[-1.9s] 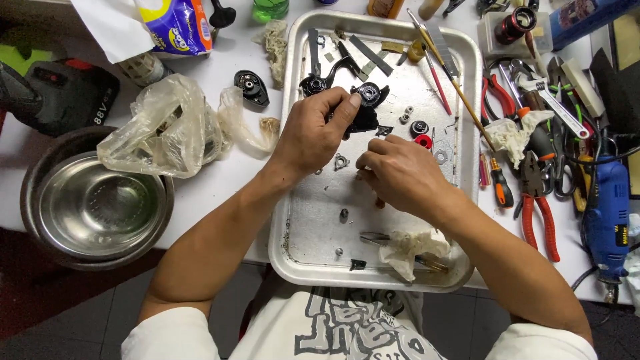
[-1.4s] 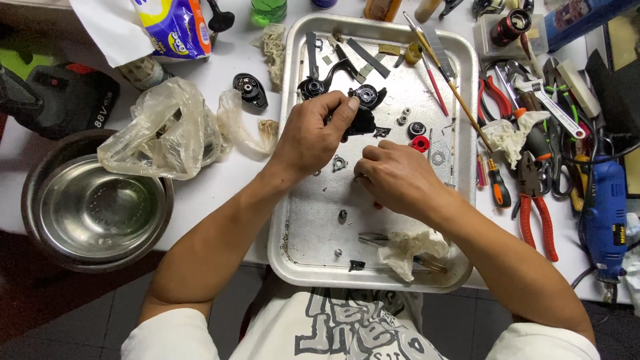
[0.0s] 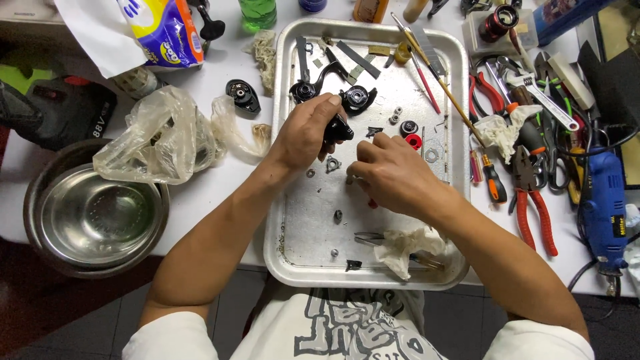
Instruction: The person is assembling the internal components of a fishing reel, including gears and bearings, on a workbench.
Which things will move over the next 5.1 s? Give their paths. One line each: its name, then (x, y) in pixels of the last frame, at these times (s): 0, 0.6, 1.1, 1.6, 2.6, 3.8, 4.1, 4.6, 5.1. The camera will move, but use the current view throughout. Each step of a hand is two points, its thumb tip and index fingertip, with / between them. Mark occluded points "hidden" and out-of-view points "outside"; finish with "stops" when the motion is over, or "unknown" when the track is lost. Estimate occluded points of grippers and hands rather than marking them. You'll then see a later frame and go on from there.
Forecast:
black reel body housing: (337, 130) (336, 131) (335, 138) (356, 167) (352, 151) stops
small silver ring washer: (350, 180) (346, 181) (380, 149) (421, 145) hidden hidden hidden hidden hidden
left hand: (338, 99)/(347, 126) (338, 98)/(346, 125) (346, 102)/(342, 128) (366, 150)/(373, 149) (374, 153)/(371, 150) stops
right hand: (359, 181)/(359, 175) (352, 177)/(352, 175) (389, 155)/(388, 150) (424, 147)/(423, 142) (395, 165)/(399, 164) (399, 167)/(400, 165) stops

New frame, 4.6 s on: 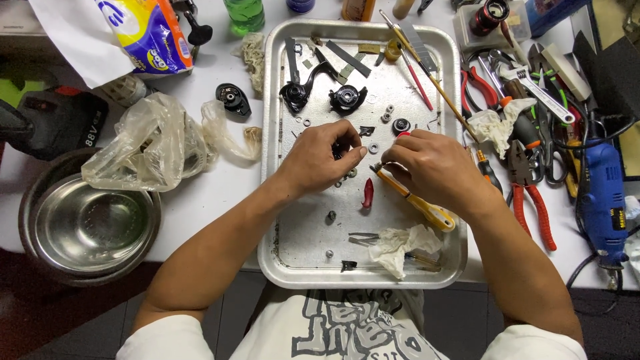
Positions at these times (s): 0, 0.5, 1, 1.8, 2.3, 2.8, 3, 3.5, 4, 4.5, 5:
black reel body housing: (340, 151) (340, 151) (340, 151) (346, 172) (346, 165) (343, 163) (343, 163) (346, 166) (344, 166) (347, 169) (347, 170)
brass pinion gear: (378, 166) (378, 166) (378, 166) (387, 163) (385, 162) (380, 152) (379, 152) (383, 161) (379, 153) (388, 166) (389, 173)
left hand: (363, 154)/(359, 151) (363, 153)/(359, 150) (362, 154)/(359, 149) (376, 167)/(383, 165) (377, 167)/(382, 163) (370, 154)/(376, 151) (372, 156)/(376, 153) (375, 162)/(382, 159) (369, 155)/(378, 153) (378, 169)/(384, 163) (382, 175)/(386, 170)

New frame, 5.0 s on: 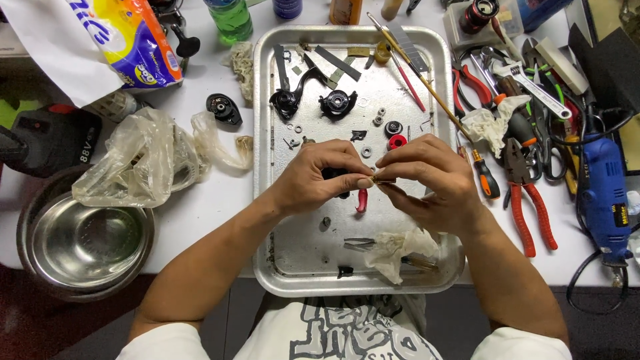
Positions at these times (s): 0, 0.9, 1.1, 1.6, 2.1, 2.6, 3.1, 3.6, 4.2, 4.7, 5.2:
black reel body housing: (336, 178) (336, 179) (337, 181) (341, 176) (339, 176) (330, 163) (325, 152) (341, 150) (354, 166) (365, 142) (350, 164)
brass pinion gear: (378, 179) (378, 177) (378, 183) (375, 176) (374, 176) (385, 155) (382, 152) (392, 149) (377, 181) (389, 163) (391, 170)
left hand: (371, 181)/(375, 177) (366, 177)/(373, 173) (367, 182)/(376, 179) (375, 194)/(383, 169) (373, 183)/(376, 172) (341, 129)/(351, 123) (320, 110)/(347, 123) (332, 126)/(358, 128) (358, 146)/(360, 158) (351, 143)/(360, 123) (351, 144)/(367, 141)
right hand: (377, 177)/(377, 175) (384, 182)/(385, 172) (389, 187)/(388, 180) (384, 174)/(385, 170) (376, 173)/(380, 169) (392, 150)/(392, 146) (390, 151)/(388, 146) (402, 146)/(402, 139) (385, 177)/(386, 171) (402, 155)/(400, 150) (402, 162)/(403, 156)

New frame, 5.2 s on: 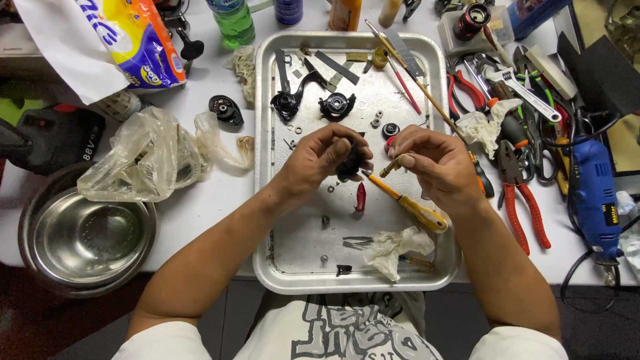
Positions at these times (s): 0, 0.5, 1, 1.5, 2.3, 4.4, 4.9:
black reel body housing: (349, 161) (360, 181) (361, 183) (366, 170) (356, 165) (339, 130) (340, 130)
brass pinion gear: (389, 168) (380, 183) (373, 184) (380, 163) (378, 156) (336, 122) (339, 121)
left hand: (350, 141)/(366, 139) (377, 204)/(384, 172) (377, 203)/(386, 173) (374, 194)/(377, 144) (367, 179)/(371, 135) (343, 141)/(338, 115) (347, 135)/(346, 110)
right hand: (399, 160)/(400, 154) (389, 186)/(393, 175) (378, 182)/(377, 181) (386, 163)/(386, 158) (380, 158)/(382, 152) (211, 359)/(218, 320) (393, 161)/(382, 151)

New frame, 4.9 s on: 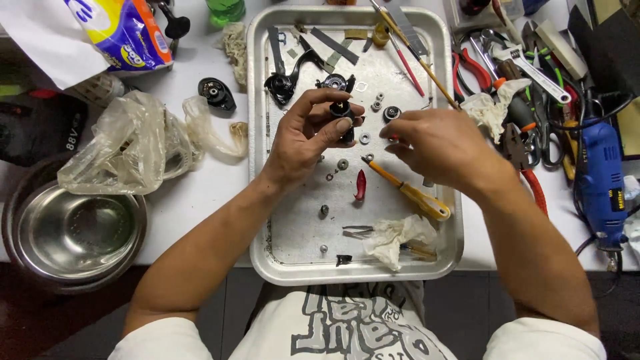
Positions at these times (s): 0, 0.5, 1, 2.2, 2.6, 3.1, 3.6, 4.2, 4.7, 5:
black reel body housing: (341, 116) (348, 122) (354, 130) (337, 109) (310, 89) (311, 92) (325, 122) (334, 121) (327, 100) (327, 100)
brass pinion gear: (340, 106) (348, 117) (354, 125) (334, 102) (306, 81) (303, 78) (315, 104) (330, 108) (322, 93) (323, 93)
small silver ball bearing: (370, 157) (370, 157) hidden (391, 139) (395, 134) (407, 129) (410, 130) (409, 132) (414, 124) (414, 123)
left hand: (348, 121)/(347, 94) (355, 134)/(345, 100) (362, 144)/(354, 115) (344, 123)/(334, 97) (318, 104)/(304, 75) (311, 102)/(304, 75) (316, 128)/(326, 101) (334, 130)/(336, 98) (334, 115)/(323, 88) (331, 114)/(324, 87)
right hand: (396, 148)/(384, 137) (380, 163)/(375, 154) (378, 164)/(381, 158) (395, 142)/(398, 130) (399, 138)/(403, 128) (410, 132)/(416, 122) (409, 136)/(416, 123) (410, 131)/(411, 124) (414, 127)/(420, 117) (414, 126)/(422, 116)

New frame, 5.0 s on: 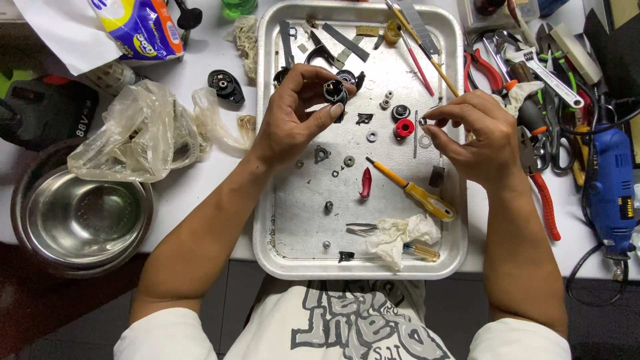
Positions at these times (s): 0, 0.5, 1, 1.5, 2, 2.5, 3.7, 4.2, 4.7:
black reel body housing: (335, 95) (337, 98) (331, 92) (329, 88) (341, 104) (362, 132) (366, 151) stops
brass pinion gear: (331, 88) (338, 91) (329, 84) (326, 76) (337, 93) (365, 129) hidden hidden hidden
small silver ball bearing: (423, 122) (431, 117) (424, 120) (406, 131) (400, 136) (397, 138) (376, 152) stops
left hand: (339, 110)/(333, 82) (343, 112)/(335, 86) (336, 105)/(328, 78) (330, 99)/(325, 74) (342, 113)/(343, 85) (360, 146)/(366, 117) (371, 164)/(382, 140) (369, 163)/(377, 136) (369, 164)/(377, 137)
right hand: (422, 125)/(430, 115) (430, 120)/(439, 110) (424, 123)/(431, 113) (407, 134)/(413, 126) (403, 136)/(402, 130) (398, 140)/(398, 132) (383, 151)/(380, 146) (386, 155)/(385, 149) (383, 157)/(377, 155)

